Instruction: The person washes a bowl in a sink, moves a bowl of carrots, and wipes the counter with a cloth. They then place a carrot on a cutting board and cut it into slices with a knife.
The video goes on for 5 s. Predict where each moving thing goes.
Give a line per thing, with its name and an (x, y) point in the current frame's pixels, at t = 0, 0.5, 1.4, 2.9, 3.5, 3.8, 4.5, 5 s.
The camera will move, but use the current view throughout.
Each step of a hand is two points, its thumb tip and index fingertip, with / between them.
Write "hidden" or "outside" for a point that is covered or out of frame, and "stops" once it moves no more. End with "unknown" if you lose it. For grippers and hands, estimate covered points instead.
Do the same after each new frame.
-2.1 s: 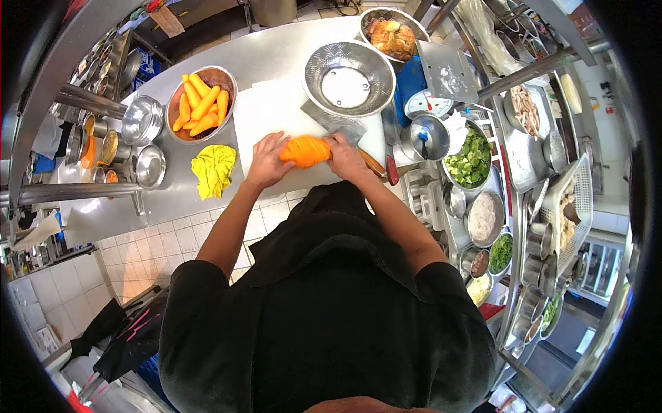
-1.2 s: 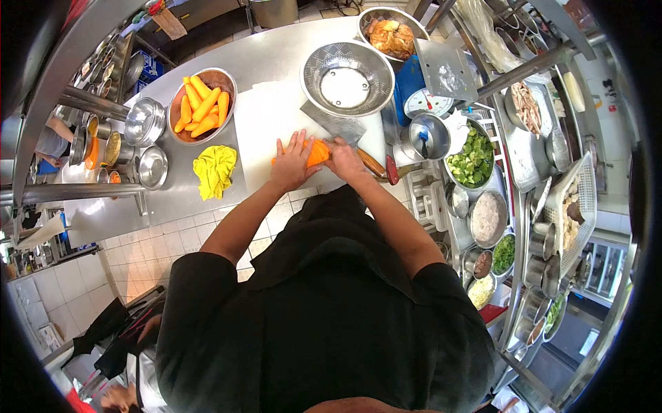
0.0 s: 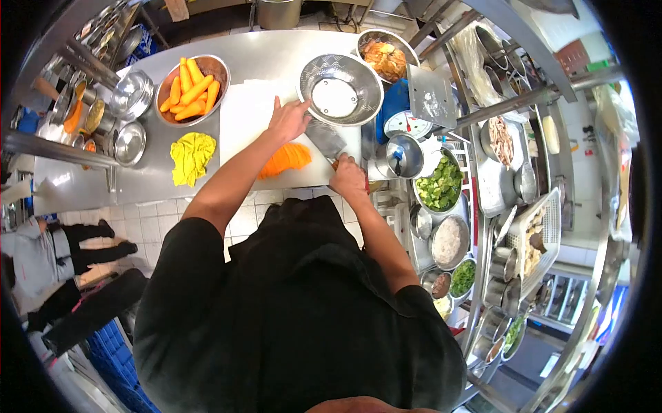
cleaver with wooden handle: (328, 141) (313, 153) (294, 139) (295, 143) (298, 150) stops
left hand: (307, 121)/(309, 96) (296, 170)/(297, 158) (296, 168)/(298, 157) (296, 168)/(297, 157) (288, 169)/(291, 157) stops
right hand: (340, 172)/(343, 163) (333, 192)/(332, 174) (313, 162)/(315, 166) (313, 170)/(317, 173) (319, 173)/(324, 184) (315, 177)/(319, 184) (313, 171)/(316, 182) (309, 176)/(312, 182)

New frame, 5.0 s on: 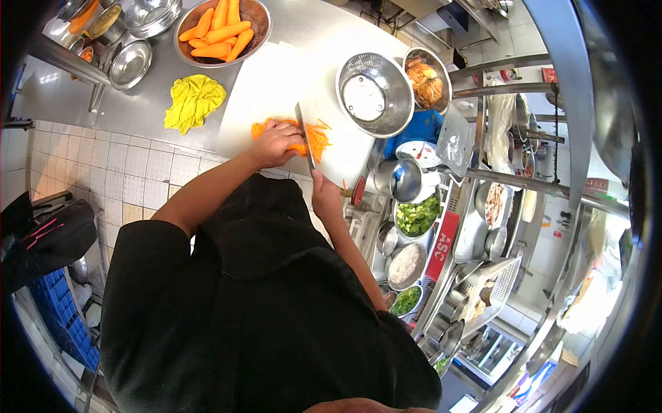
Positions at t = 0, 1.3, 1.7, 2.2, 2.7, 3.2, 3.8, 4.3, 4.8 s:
cleaver with wooden handle: (305, 137) (302, 125) (299, 124) (299, 132) (308, 125) (295, 127) (293, 124) stops
left hand: (294, 154)/(302, 143) (287, 151)/(293, 144) (287, 153)/(292, 145) (286, 152)/(292, 145) (283, 153)/(286, 144) (280, 149)/(287, 140) stops
right hand: (315, 170)/(313, 174) (315, 157)/(313, 167) (313, 155)/(311, 168) (311, 164)/(311, 171) (323, 155)/(316, 176) (307, 162)/(306, 171) (306, 156)/(305, 169) (298, 157)/(299, 167) (305, 154)/(301, 168)

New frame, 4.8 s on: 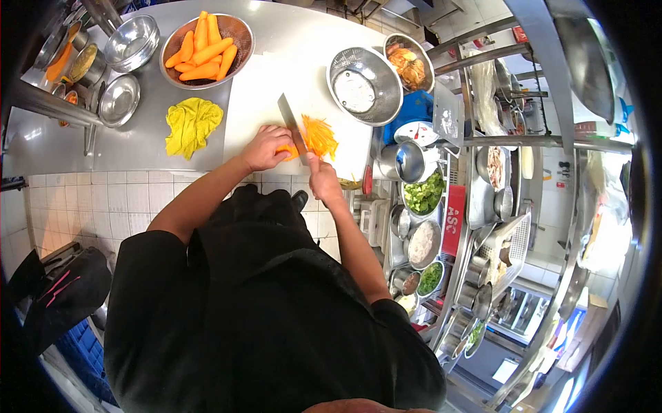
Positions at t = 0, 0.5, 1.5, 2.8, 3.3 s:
stack of carrot slices: (295, 144) (293, 145) (292, 143) (328, 138) (313, 146)
cleaver with wooden handle: (293, 125) (292, 133) (286, 123) (301, 143) (347, 132)
left hand: (287, 154)/(290, 147) (280, 155)/(286, 148) (281, 155)/(286, 148) (313, 157)/(319, 140) (274, 149)/(279, 144)
right hand: (312, 155)/(310, 169) (312, 165)/(311, 173) (302, 154)/(303, 165) (309, 178)/(325, 164) (345, 163)/(356, 154)

